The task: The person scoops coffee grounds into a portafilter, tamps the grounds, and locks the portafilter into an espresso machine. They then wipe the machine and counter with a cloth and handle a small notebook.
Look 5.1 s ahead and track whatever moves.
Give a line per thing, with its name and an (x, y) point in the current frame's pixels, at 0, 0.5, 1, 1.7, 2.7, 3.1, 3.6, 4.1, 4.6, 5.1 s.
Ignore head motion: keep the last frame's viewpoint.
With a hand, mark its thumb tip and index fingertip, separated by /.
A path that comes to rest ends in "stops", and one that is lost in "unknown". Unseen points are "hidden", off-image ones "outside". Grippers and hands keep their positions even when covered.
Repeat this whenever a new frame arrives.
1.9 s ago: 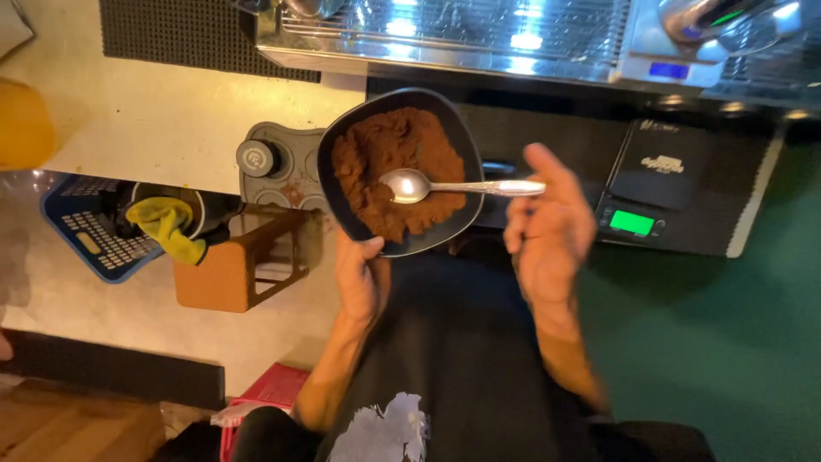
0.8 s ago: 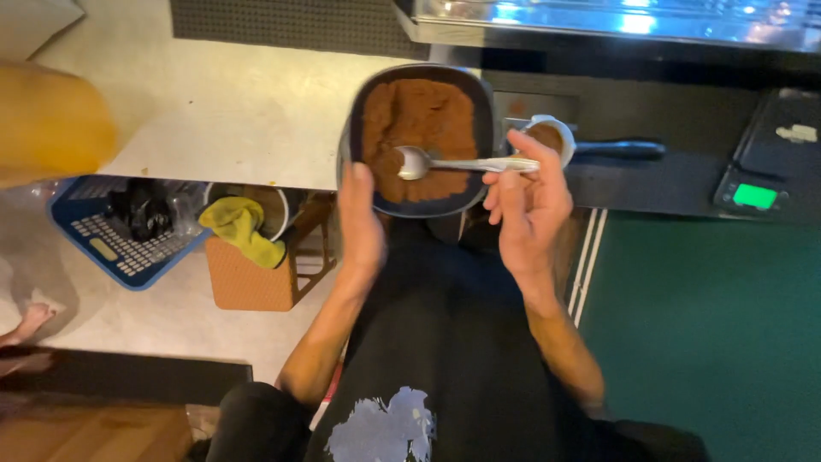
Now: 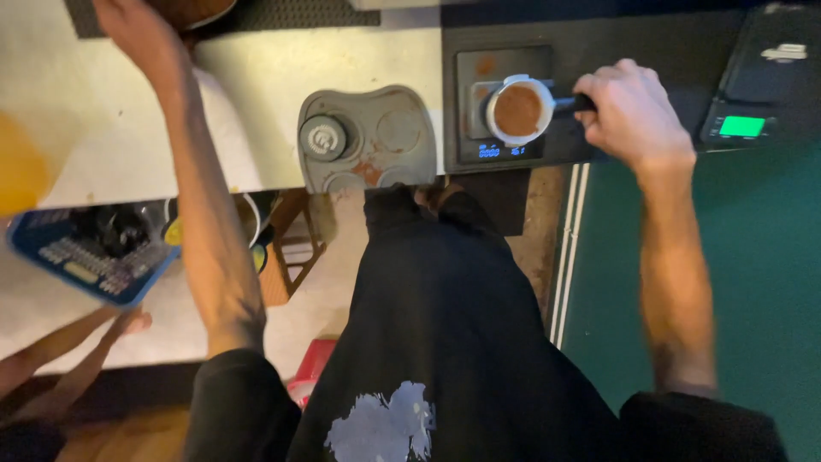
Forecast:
black bowl of coffee grounds: (195, 10) outside outside stops
black-handled portafilter: (554, 105) (504, 184) (401, 209) (362, 206) (363, 213) (368, 192) (357, 220) (373, 203) (370, 204) (368, 196)
metal dosing ring: (520, 109) (487, 179) (402, 185) (407, 205) (401, 136) (382, 136) stops
round coffee tamper with logo: (323, 137) (323, 137) (323, 137) (323, 137) (323, 137) (318, 123) (381, 207) (394, 194) (388, 190) (395, 188)
left hand: outside (371, 221)/(377, 214) (416, 273)/(427, 244) (384, 242)/(369, 260) (391, 235)/(373, 268) (385, 232)/(371, 259) (389, 235)/(372, 265) (393, 235)/(372, 272) (390, 234)/(368, 262) (392, 226)/(370, 251)
right hand: (589, 112)/(583, 98) (526, 229)/(533, 216) (396, 240)/(402, 233) (378, 214)/(415, 180) (371, 171)/(365, 137) (296, 144)/(292, 131) (382, 234)/(358, 188) (410, 227)/(377, 187) (399, 215)/(386, 203) (376, 216)/(401, 183)

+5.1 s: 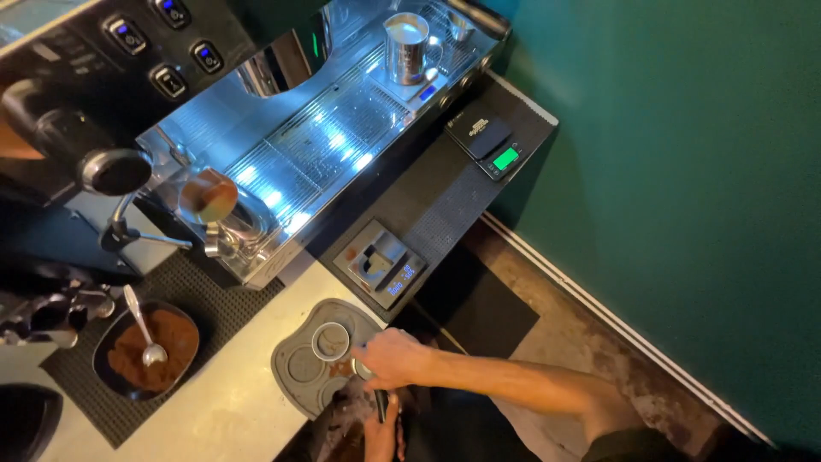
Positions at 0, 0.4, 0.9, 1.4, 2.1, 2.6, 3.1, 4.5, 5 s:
black-handled portafilter: (378, 395) (377, 401) (358, 429) (345, 454) outside outside outside (306, 136) (257, 125)
round coffee tamper with logo: (366, 362) (361, 365) (296, 378) (295, 363) stops
left hand: (395, 392)/(396, 427) (394, 393)/(396, 408) (378, 443)/outside (360, 455)/outside outside outside outside/(35, 451) (371, 284)/(347, 288) (401, 279)/(389, 279)
right hand: (365, 390)/(365, 355) (363, 381)/(358, 340) (290, 413)/(289, 367) (303, 461)/(278, 427) (306, 379)/(329, 389) (255, 420)/(270, 424) (252, 420)/(262, 421) (302, 173)/(296, 174) (268, 109)/(251, 103)

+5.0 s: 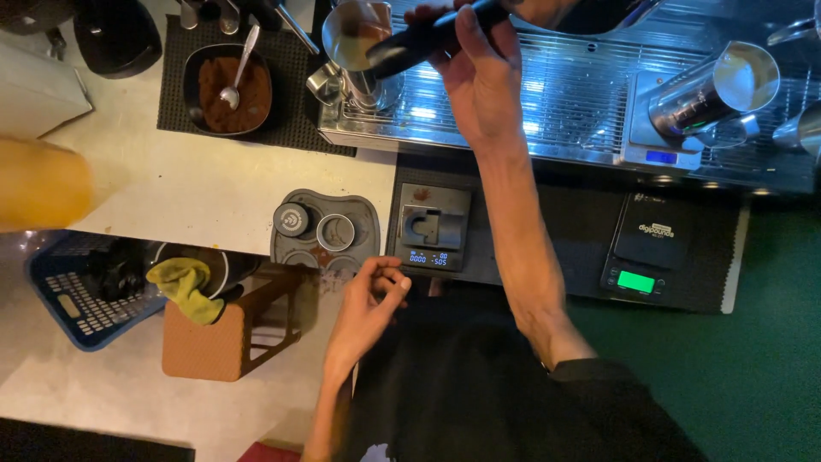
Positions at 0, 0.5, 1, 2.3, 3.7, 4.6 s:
black-handled portafilter: (443, 32) (599, 83) (596, 93) stops
black scale with green display: (647, 248) (647, 248) (644, 245) (484, 111) (505, 106) (505, 106)
small steel espresso pitcher: (712, 92) (712, 92) (712, 92) (731, 92) (554, 86) (636, 232)
left hand: (406, 282)/(402, 266) (539, 282)/(537, 273) (637, 269)/(614, 233) (465, 100)/(455, 78) (478, 251)/(477, 253) (761, 172)/(765, 151)
right hand: (467, 31)/(462, 5) (646, 93)/(568, 90) (679, 239)/(677, 240) (758, 121)/(732, 131) (588, 118)/(594, 122) (666, 264)/(652, 288)

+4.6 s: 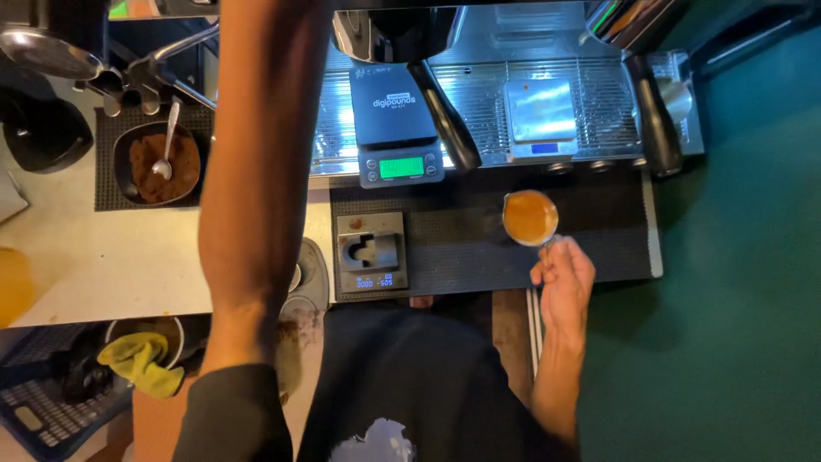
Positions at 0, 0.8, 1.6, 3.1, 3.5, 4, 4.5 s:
black scale with green display: (395, 123) (395, 123) (395, 123) (392, 135) (394, 149) stops
black ribbed scale pad: hidden (389, 103) (384, 101) (388, 126) stops
small steel espresso pitcher: (529, 218) (488, 250) (431, 140) (389, 97) stops
left hand: (449, 139)/(437, 124) (370, 104)/(363, 87) (354, 121)/(351, 102) (365, 178)/(354, 142) (402, 228)/(380, 195) (441, 246)/(436, 217) (421, 252)/(416, 224)
right hand: (561, 241)/(555, 265) (520, 268)/(516, 289) (467, 170)/(468, 174) (420, 168)/(423, 154) (492, 145)/(543, 123) (514, 147)/(568, 106) (507, 151)/(594, 103)

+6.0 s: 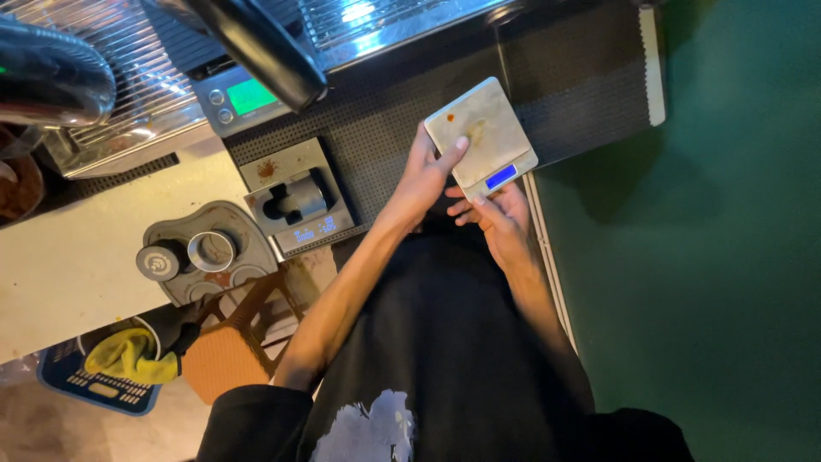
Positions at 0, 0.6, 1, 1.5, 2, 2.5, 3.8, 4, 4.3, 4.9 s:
silver pocket scale: (480, 139) (487, 139) (481, 140) (468, 134) (463, 141) (433, 175) (444, 199) (448, 199) (432, 180) (406, 166)
left hand: (467, 139)/(455, 116) (473, 143)/(463, 122) (465, 146)/(455, 125) (463, 151)/(444, 129) (453, 151)/(427, 114) (402, 145)/(464, 170) (439, 184)/(457, 183) (441, 184)/(461, 185) (415, 167)/(454, 172) (370, 157)/(434, 142)
right hand: (474, 195)/(476, 177) (480, 189)/(483, 178) (474, 190)/(481, 179) (460, 181)/(468, 169) (506, 162)/(488, 156) (438, 172)/(452, 126) (466, 168)/(453, 160) (477, 161)/(461, 157) (458, 144)/(456, 146) (441, 116)/(443, 94)

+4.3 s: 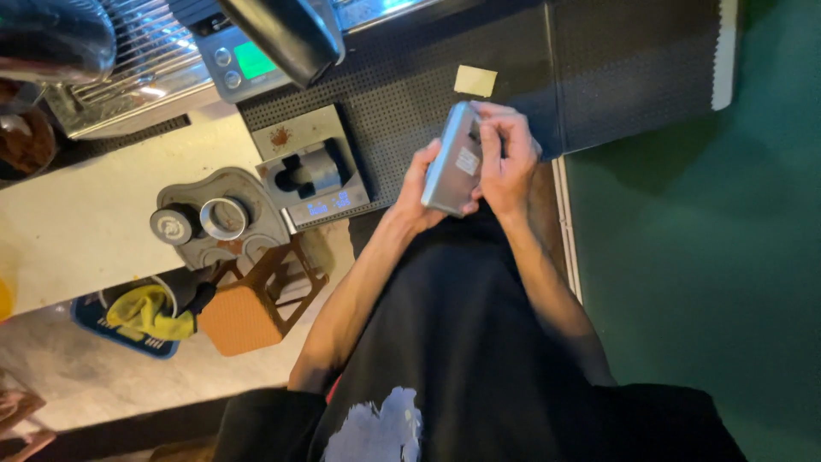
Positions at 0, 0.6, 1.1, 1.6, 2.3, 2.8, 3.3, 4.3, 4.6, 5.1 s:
silver pocket scale: (454, 159) (427, 142) (443, 165) (456, 193) (462, 198) (467, 195) (494, 155) (635, 27) (640, 32) (577, 16)
small battery cover: (475, 81) (469, 74) (492, 112) (509, 164) (507, 151) (499, 170) (522, 124) hidden hidden hidden
left hand: (437, 142)/(480, 150) (389, 130)/(460, 116) (407, 142)/(481, 140) (434, 168)/(503, 181) (439, 167)/(515, 187) (438, 159)/(513, 164) (459, 132)/(494, 130) (583, 0)/outside (599, 21)/(588, 21) (470, 186)/(490, 156)
right hand: (488, 121)/(485, 123) (471, 86)/(475, 61) (506, 119)/(483, 105) (511, 170)/(495, 167) (508, 153)/(484, 116) (497, 160)/(488, 130) (510, 140)/(535, 98) (601, 46)/outside (601, 44)/(691, 7) (464, 187)/(432, 176)

